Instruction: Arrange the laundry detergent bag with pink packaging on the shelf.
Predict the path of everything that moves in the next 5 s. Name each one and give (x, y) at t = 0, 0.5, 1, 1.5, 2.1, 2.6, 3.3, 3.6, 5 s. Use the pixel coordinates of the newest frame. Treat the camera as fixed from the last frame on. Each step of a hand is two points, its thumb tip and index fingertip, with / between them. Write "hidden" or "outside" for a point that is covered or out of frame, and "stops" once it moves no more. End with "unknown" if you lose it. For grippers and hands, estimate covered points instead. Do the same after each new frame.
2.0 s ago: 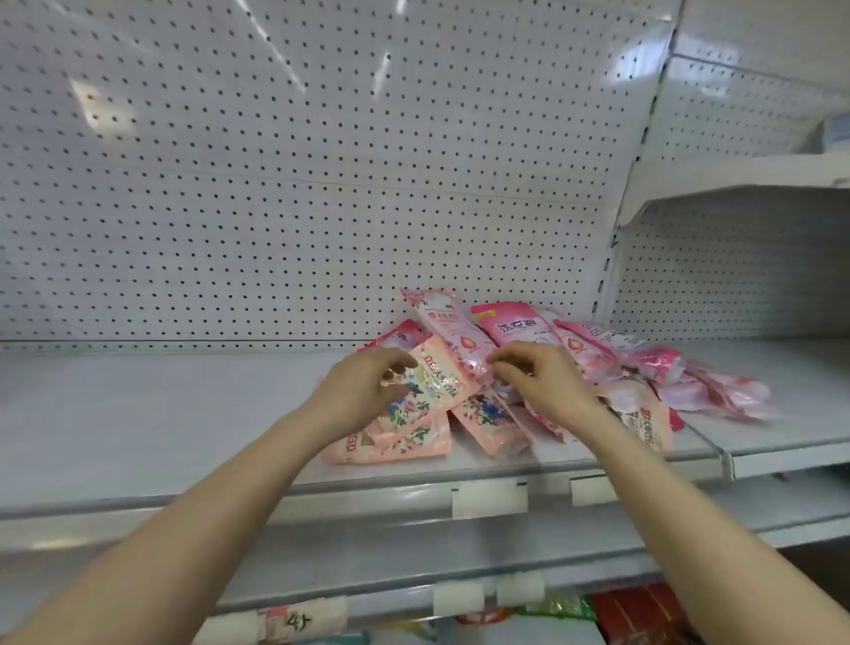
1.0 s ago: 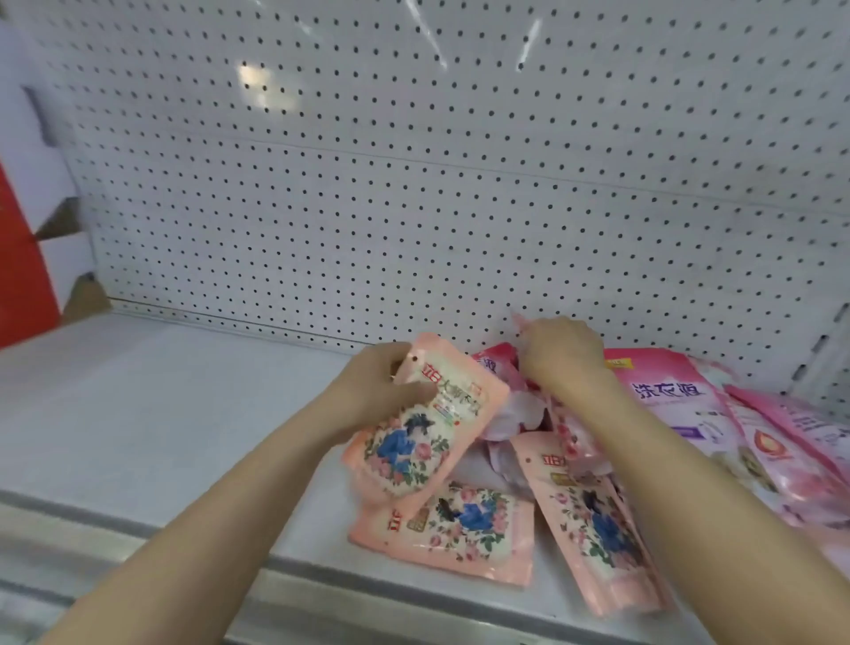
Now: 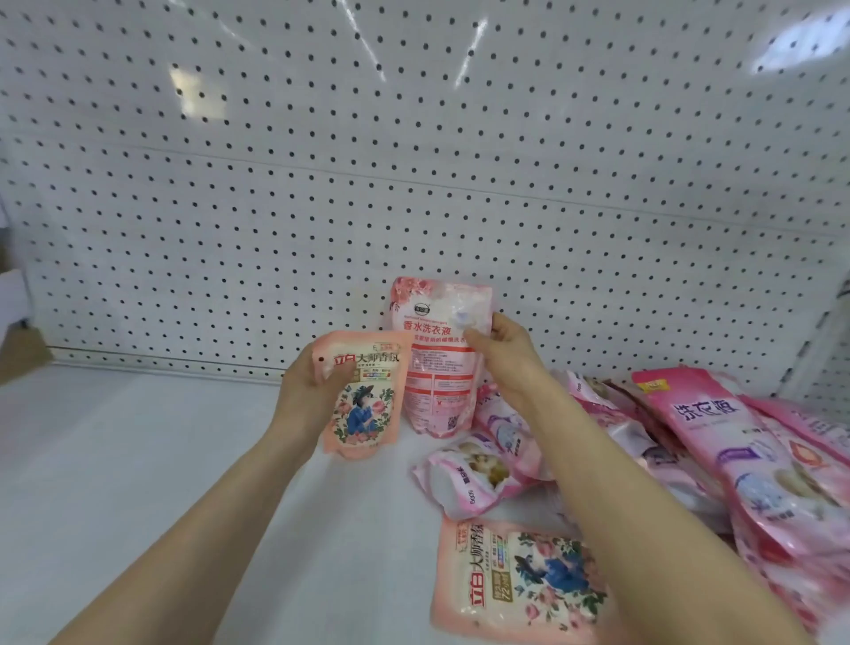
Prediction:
peach floral detergent pouch: (363, 394) (359, 386) (359, 386) (359, 386) (359, 386) (359, 386) (373, 397) (391, 374) (391, 374)
peach floral detergent pouch: (529, 581) (529, 581) (529, 581) (529, 581) (529, 581) (529, 581) (529, 581) (529, 581) (350, 451)
peach floral detergent pouch: (650, 547) (650, 547) (650, 547) (650, 547) (650, 547) (650, 547) (650, 547) (650, 547) (488, 439)
hot pink detergent pouch: (511, 428) (511, 428) (533, 475) (488, 481) (516, 384) (501, 353) (508, 309) stops
hot pink detergent pouch: (471, 476) (471, 476) (459, 491) (417, 516) (441, 515) (449, 486) (484, 384) (499, 359) (499, 359)
left hand: (351, 362)/(344, 346) (457, 421)/(462, 401) (476, 477)/(468, 443) (427, 511)/(428, 475) (448, 487)/(417, 479) (428, 468)/(437, 421) (347, 387)/(352, 332) (353, 398)/(365, 346) (376, 404)/(372, 387)
right hand: (466, 337)/(461, 323) (503, 454)/(515, 428) (516, 432)/(540, 464) (506, 418)/(513, 429) (541, 297)/(533, 299) (536, 292)/(527, 280) (498, 315)/(492, 318) (556, 337)/(551, 310) (501, 397)/(508, 395)

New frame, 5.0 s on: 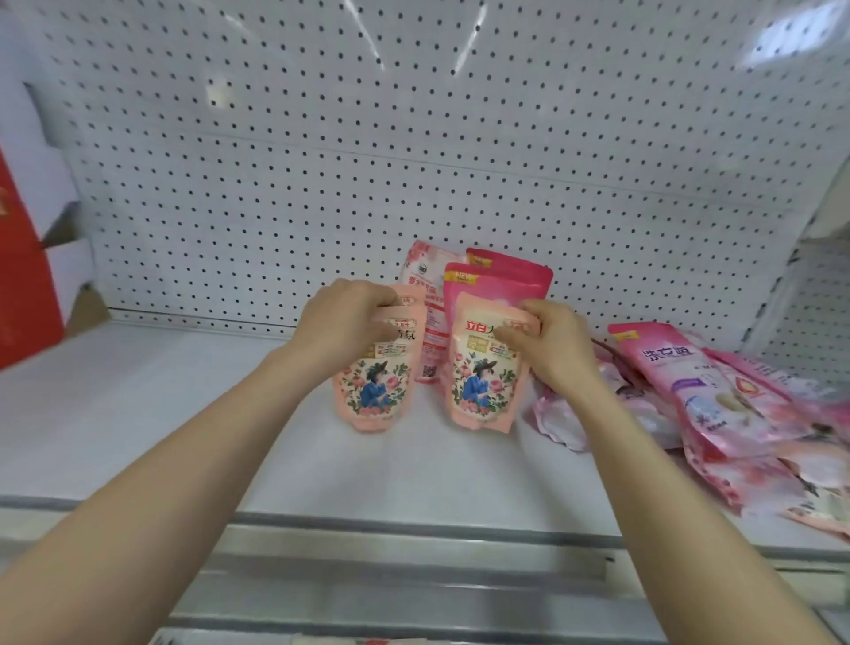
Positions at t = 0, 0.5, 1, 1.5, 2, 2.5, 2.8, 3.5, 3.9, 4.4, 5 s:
peach floral detergent pouch: (379, 370) (385, 377) (356, 350) stops
peach floral detergent pouch: (486, 364) (504, 375) stops
hot pink detergent pouch: (691, 386) (691, 386) (701, 391) (700, 389) (711, 362) (544, 399) (487, 387) (502, 396) (460, 379) (463, 390) (480, 388)
hot pink detergent pouch: (564, 419) (564, 419) (564, 419) (564, 419) (564, 419) (567, 427) (600, 462) (653, 484) stops
pale pink perfume detergent pouch: hidden hidden hidden hidden hidden (675, 406) (675, 406) (581, 399) (624, 445) (583, 445) (620, 383)
left hand: (399, 333)/(395, 320) (393, 326)/(413, 300) (600, 349)/(612, 336) (619, 353)/(604, 355) (663, 334)/(668, 323) (513, 353)/(524, 335) (458, 351)/(445, 323) (473, 367)/(464, 296) (431, 357)/(431, 290) (427, 351)/(445, 316) (450, 334)/(465, 301)
right hand: (496, 330)/(502, 328) (539, 336)/(535, 326) (681, 376)/(694, 337) (683, 346)/(672, 330) (715, 272)/(694, 276) (589, 421)/(585, 425) (598, 465)/(629, 485) (580, 389)/(575, 383) (607, 429)/(599, 429) (560, 404)/(579, 409) (601, 329)/(605, 285)

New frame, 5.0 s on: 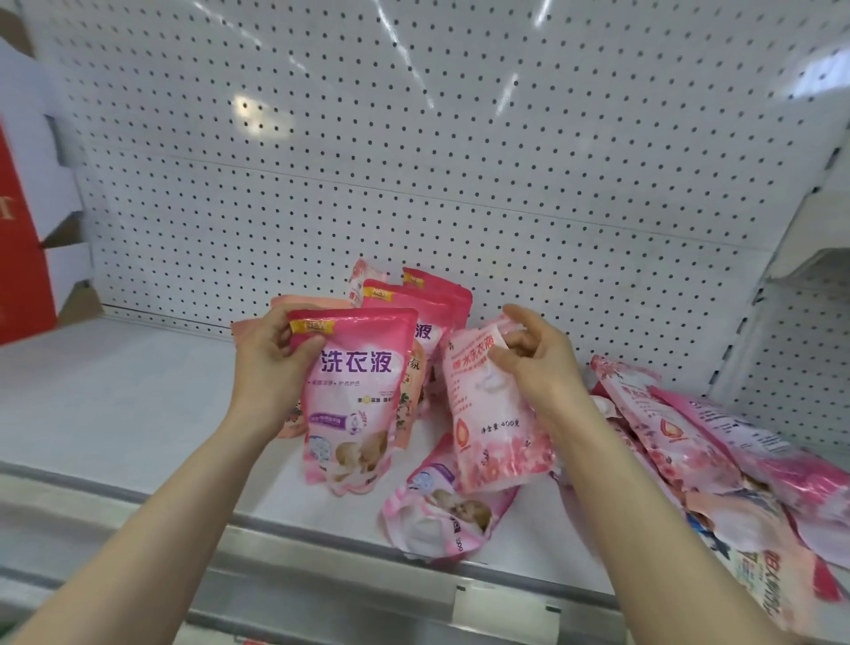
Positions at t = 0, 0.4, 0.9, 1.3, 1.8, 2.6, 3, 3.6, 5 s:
hot pink detergent pouch: (352, 396) (338, 392) (339, 395) (331, 381) (331, 374) (339, 309) stops
hot pink detergent pouch: (448, 505) (448, 505) (448, 505) (448, 505) (448, 505) (493, 487) (551, 519) (520, 509) (520, 509)
pale pink perfume detergent pouch: (494, 406) (480, 375) (482, 379) (475, 338) (456, 372) (463, 375) (463, 375) (475, 381) (334, 411)
pale pink perfume detergent pouch: (637, 492) (637, 492) hidden hidden hidden (606, 453) (627, 518) (641, 482) (449, 402)
left hand: (321, 341)/(327, 311) (314, 331)/(312, 302) (346, 322)/(344, 318) (335, 312)/(335, 309) (325, 312)/(340, 288) (525, 549)/(516, 518) (595, 527)/(571, 508) (472, 383)/(476, 341) (311, 336)/(310, 325)
right hand: (493, 351)/(503, 308) (497, 363)/(516, 328) (486, 309)/(486, 306) (496, 274)/(492, 266) (482, 311)/(477, 295) (621, 485)/(617, 484) (619, 469)/(647, 511) (620, 386)/(632, 404) (478, 356)/(483, 363)

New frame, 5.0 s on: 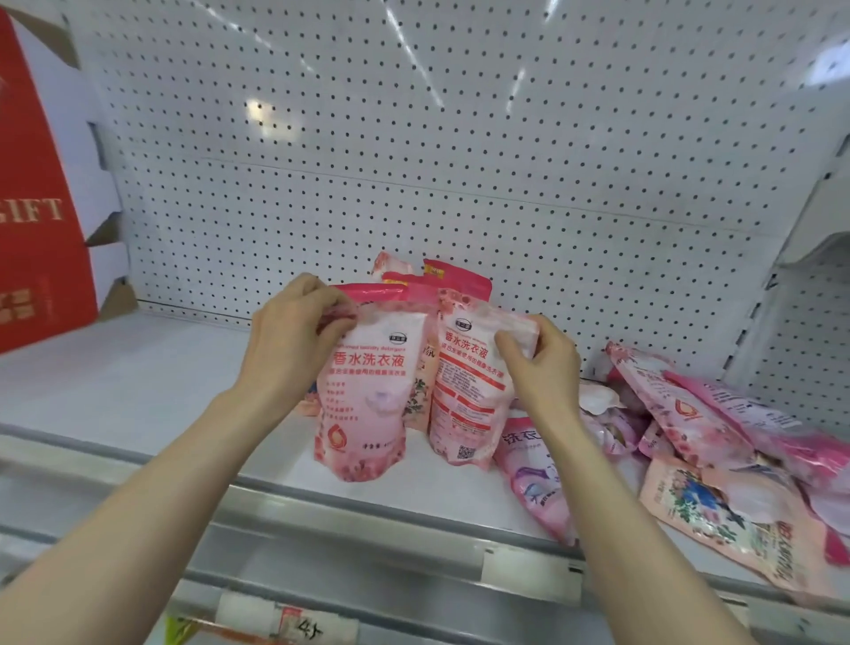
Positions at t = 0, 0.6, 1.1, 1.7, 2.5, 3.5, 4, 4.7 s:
pale pink perfume detergent pouch: (368, 391) (354, 381) stops
pale pink perfume detergent pouch: (475, 382) (485, 348) (489, 374) (489, 374) (489, 374) (489, 374) (487, 392) (489, 377)
peach floral detergent pouch: hidden (573, 389) (606, 397) (565, 356) (512, 373) (581, 376) (525, 366) (527, 368)
hot pink detergent pouch: (537, 390) (537, 390) (539, 390) (541, 390) (524, 345) (516, 298) stops
hot pink detergent pouch: (611, 431) (611, 431) (611, 431) (611, 431) (611, 431) (611, 431) (611, 431) (592, 421)
left hand: (350, 319)/(349, 309) (510, 389)/(529, 367) (585, 368)/(592, 388) (554, 367)/(561, 341) (499, 386)/(505, 363) (546, 380)/(538, 343) (504, 328)/(497, 312) (543, 448)/(524, 442)
right hand: (503, 338)/(508, 344) (564, 393)/(581, 382) (641, 422)/(620, 397) (578, 408)/(577, 401) (524, 294)/(517, 297) (581, 324)/(587, 328) (529, 331)/(526, 332) (604, 424)/(589, 419)

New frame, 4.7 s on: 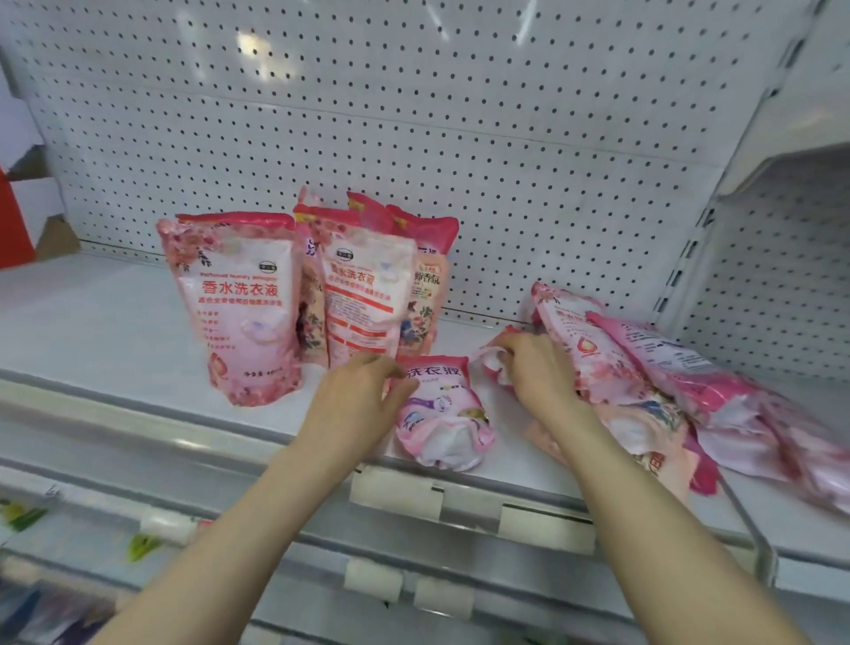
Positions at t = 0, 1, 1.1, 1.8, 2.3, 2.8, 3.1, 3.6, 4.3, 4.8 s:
hot pink detergent pouch: (441, 412) (453, 422) (455, 423) (465, 390) (481, 366) (479, 303) (456, 309) (468, 287) stops
pale pink perfume detergent pouch: (364, 295) (364, 295) (364, 295) (364, 295) (364, 295) (371, 321) (367, 322) (358, 309) stops
hot pink detergent pouch: (499, 359) (522, 430) (523, 432) (517, 292) (529, 252) stops
pale pink perfume detergent pouch: (584, 346) (584, 346) (584, 346) (584, 346) (584, 346) (584, 346) (584, 346) (584, 346) (610, 336) (614, 348)
hot pink detergent pouch: (671, 366) (671, 366) (671, 366) (671, 366) (671, 366) (671, 366) (671, 366) (651, 361) (654, 347) (708, 308)
left hand: (415, 377)/(406, 373) (440, 392)/(427, 380) (437, 401)/(424, 368) (437, 376)/(455, 309) (449, 355)/(467, 294) (375, 262)/(387, 235) (386, 243)/(377, 240) (547, 307)/(557, 283) (597, 355)/(575, 313) (599, 309)/(588, 314)
right hand: (505, 360)/(493, 356) (500, 352)/(487, 337) (479, 362)/(474, 354) (515, 222)/(514, 235) (507, 292)/(498, 291) (482, 234)/(480, 243) (466, 242)/(462, 241) (640, 331)/(671, 302) (695, 360)/(686, 342) (741, 278)/(735, 259)

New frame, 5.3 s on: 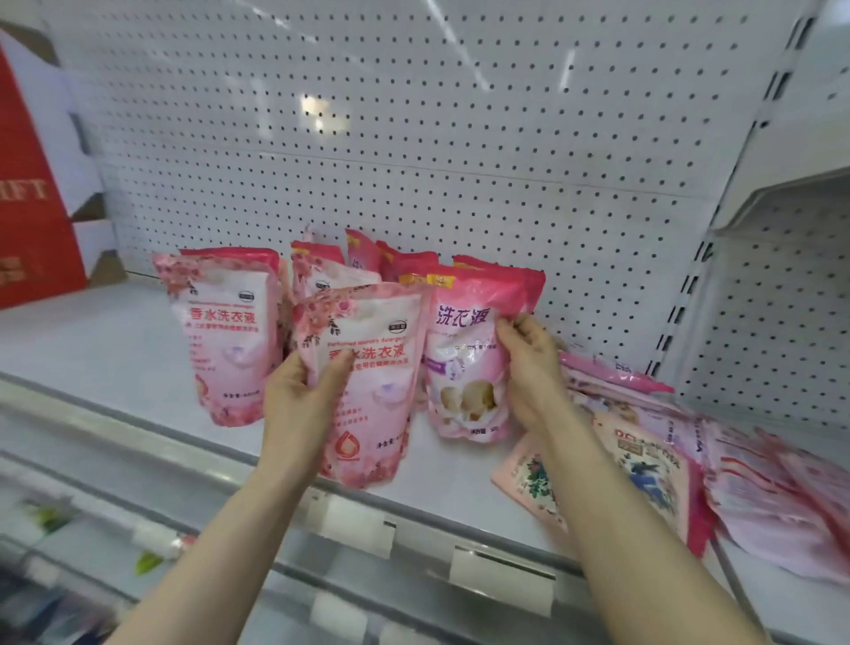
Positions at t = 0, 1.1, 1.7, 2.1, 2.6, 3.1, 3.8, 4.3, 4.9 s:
pale pink perfume detergent pouch: (364, 383) (367, 360) stops
peach floral detergent pouch: (534, 481) (534, 481) (558, 496) (529, 500) (529, 500) (420, 416) (430, 407) (422, 393) (422, 393)
peach floral detergent pouch: (644, 472) hidden (632, 481) (642, 494) (681, 464) (557, 426) (531, 426) (564, 440) (559, 421)
hot pink detergent pouch: (614, 372) (614, 372) (614, 372) (614, 372) (614, 372) (614, 372) (614, 372) (596, 367) (559, 314)
left hand: (348, 353)/(352, 350) (361, 314)/(357, 264) (560, 474)/(528, 437) (502, 477)/(487, 439) (551, 477)/(536, 444) (404, 398)/(391, 370) (413, 393)/(387, 342) (580, 387)/(565, 359) (566, 375)/(552, 351)
right hand: (493, 324)/(487, 318) (553, 329)/(556, 296) (637, 447)/(650, 416) (640, 482)/(640, 430) (671, 444)/(686, 416) (549, 384)/(556, 372) (526, 375)/(528, 358) (657, 396)/(642, 380) (559, 280)/(549, 278)

